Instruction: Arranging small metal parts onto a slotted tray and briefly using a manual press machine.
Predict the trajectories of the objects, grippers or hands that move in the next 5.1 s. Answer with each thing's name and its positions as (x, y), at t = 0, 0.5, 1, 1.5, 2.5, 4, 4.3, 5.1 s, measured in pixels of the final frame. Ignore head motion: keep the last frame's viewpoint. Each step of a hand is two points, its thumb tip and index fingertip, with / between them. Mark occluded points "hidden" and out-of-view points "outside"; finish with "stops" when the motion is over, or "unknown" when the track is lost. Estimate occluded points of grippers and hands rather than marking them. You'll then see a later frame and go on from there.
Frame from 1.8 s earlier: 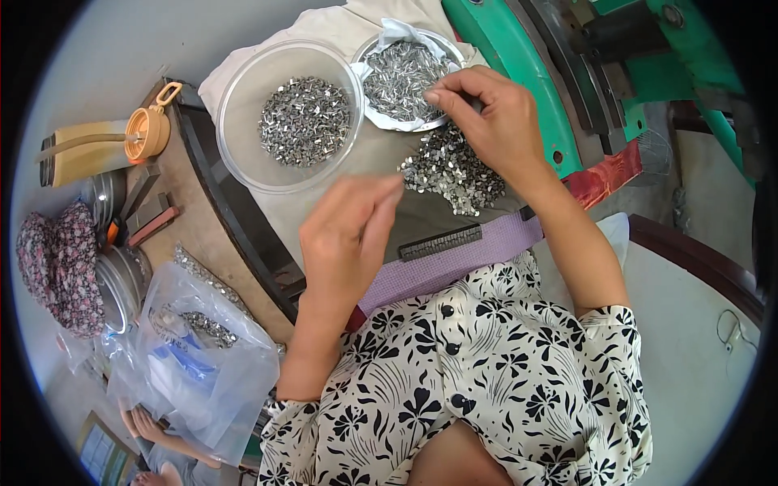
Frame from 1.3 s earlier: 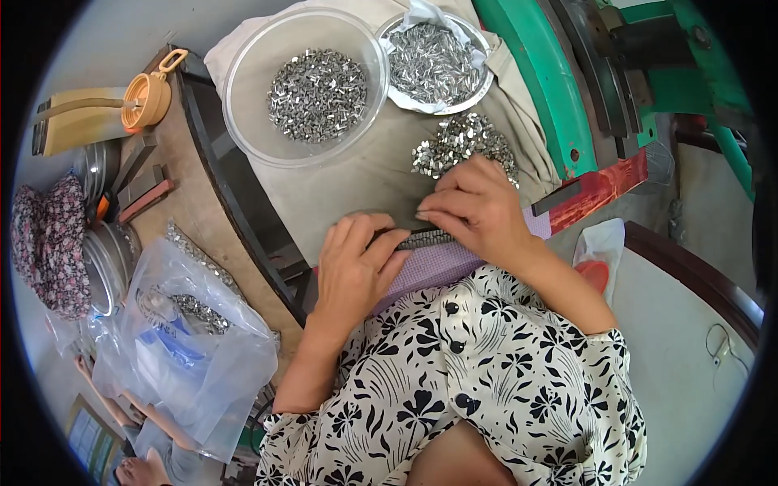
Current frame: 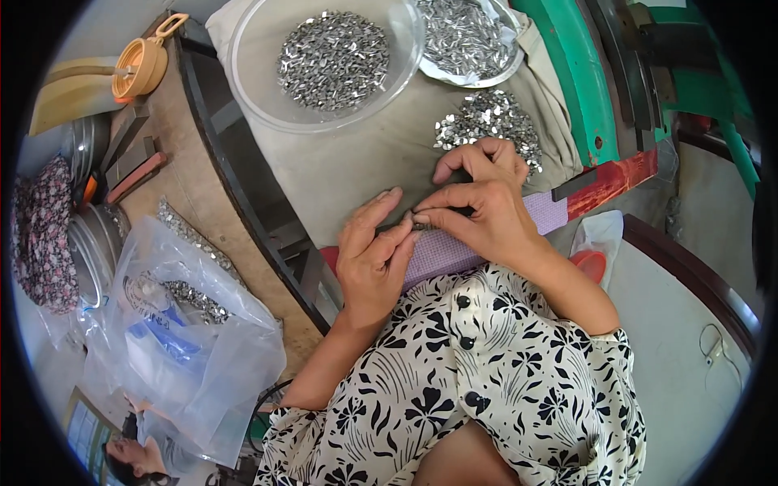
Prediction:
small bunch of thin metal pins: (415, 216) (417, 215) (425, 212) (442, 210) (454, 209) (428, 214) (455, 210) (457, 209)
right hand: (426, 223)/(427, 206) (428, 221)/(431, 207) (437, 220)/(441, 204) (448, 219)/(453, 206) (465, 216)/(469, 203) (438, 221)/(446, 206) (464, 217)/(473, 201) (467, 215)/(474, 203)

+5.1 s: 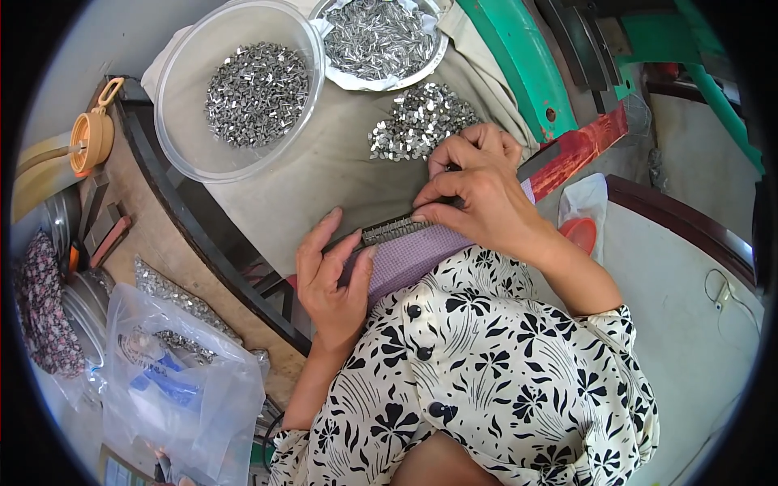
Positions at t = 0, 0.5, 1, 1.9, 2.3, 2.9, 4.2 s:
small bunch of thin metal pins: (412, 214) (435, 205) (391, 238) hidden hidden hidden hidden
left hand: (366, 252)/(356, 233) (368, 254)/(358, 234) (381, 256)/(356, 237) (381, 258)/(355, 246) (369, 252)/(358, 247) (356, 255)/(350, 247) (367, 255)/(350, 235)
right hand: (423, 218)/(428, 205) (450, 210)/(449, 197) (413, 241)/(405, 231) (461, 168)/(460, 160) (489, 167)/(487, 158) (426, 241)/(418, 230) (467, 183)/(463, 176)

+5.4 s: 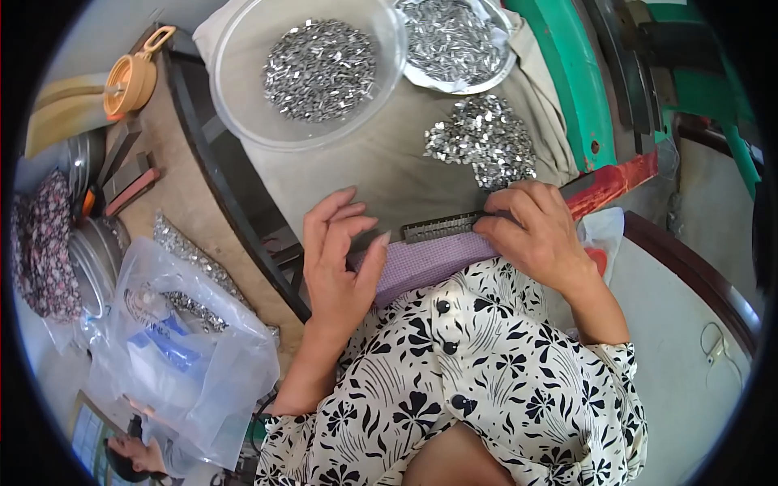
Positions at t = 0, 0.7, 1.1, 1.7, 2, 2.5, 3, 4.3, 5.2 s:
left hand: (378, 240)/(367, 223) (388, 247)/(380, 238) (396, 253)/(388, 244) (391, 254)/(387, 242) (389, 255)/(388, 242) (398, 255)/(399, 240) (401, 247)/(401, 236) unknown
right hand: (491, 239)/(487, 229) (428, 250)/(425, 234) (477, 222)/(473, 208) (484, 238)/(484, 227) (480, 237)/(479, 228) (528, 196)/(527, 188) (504, 206)/(501, 198) (473, 242)/(468, 226) (483, 239)/(484, 228)

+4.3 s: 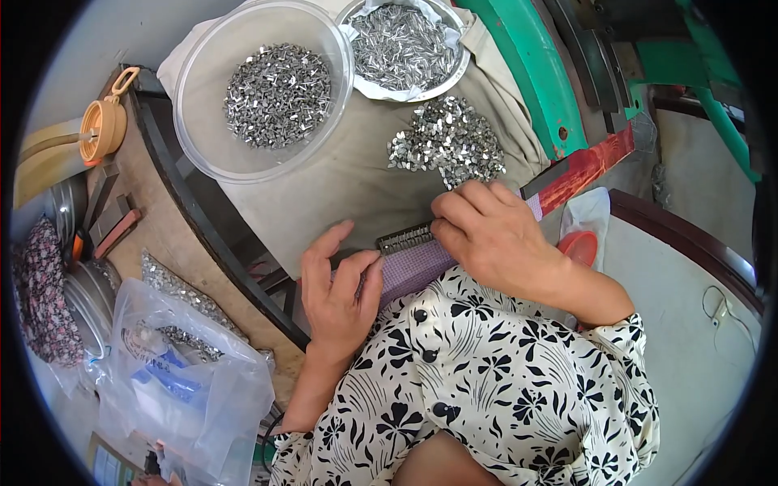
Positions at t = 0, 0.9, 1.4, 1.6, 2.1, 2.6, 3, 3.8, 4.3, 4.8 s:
right hand: (451, 245)/(443, 230) (460, 241)/(459, 230) (452, 237)/(454, 228) (465, 230)/(462, 216) (447, 149)/(452, 133) (453, 244)/(448, 231) (450, 232)/(443, 219) (481, 203)/(479, 197) (464, 220)/(465, 210) (467, 232)/(467, 224)

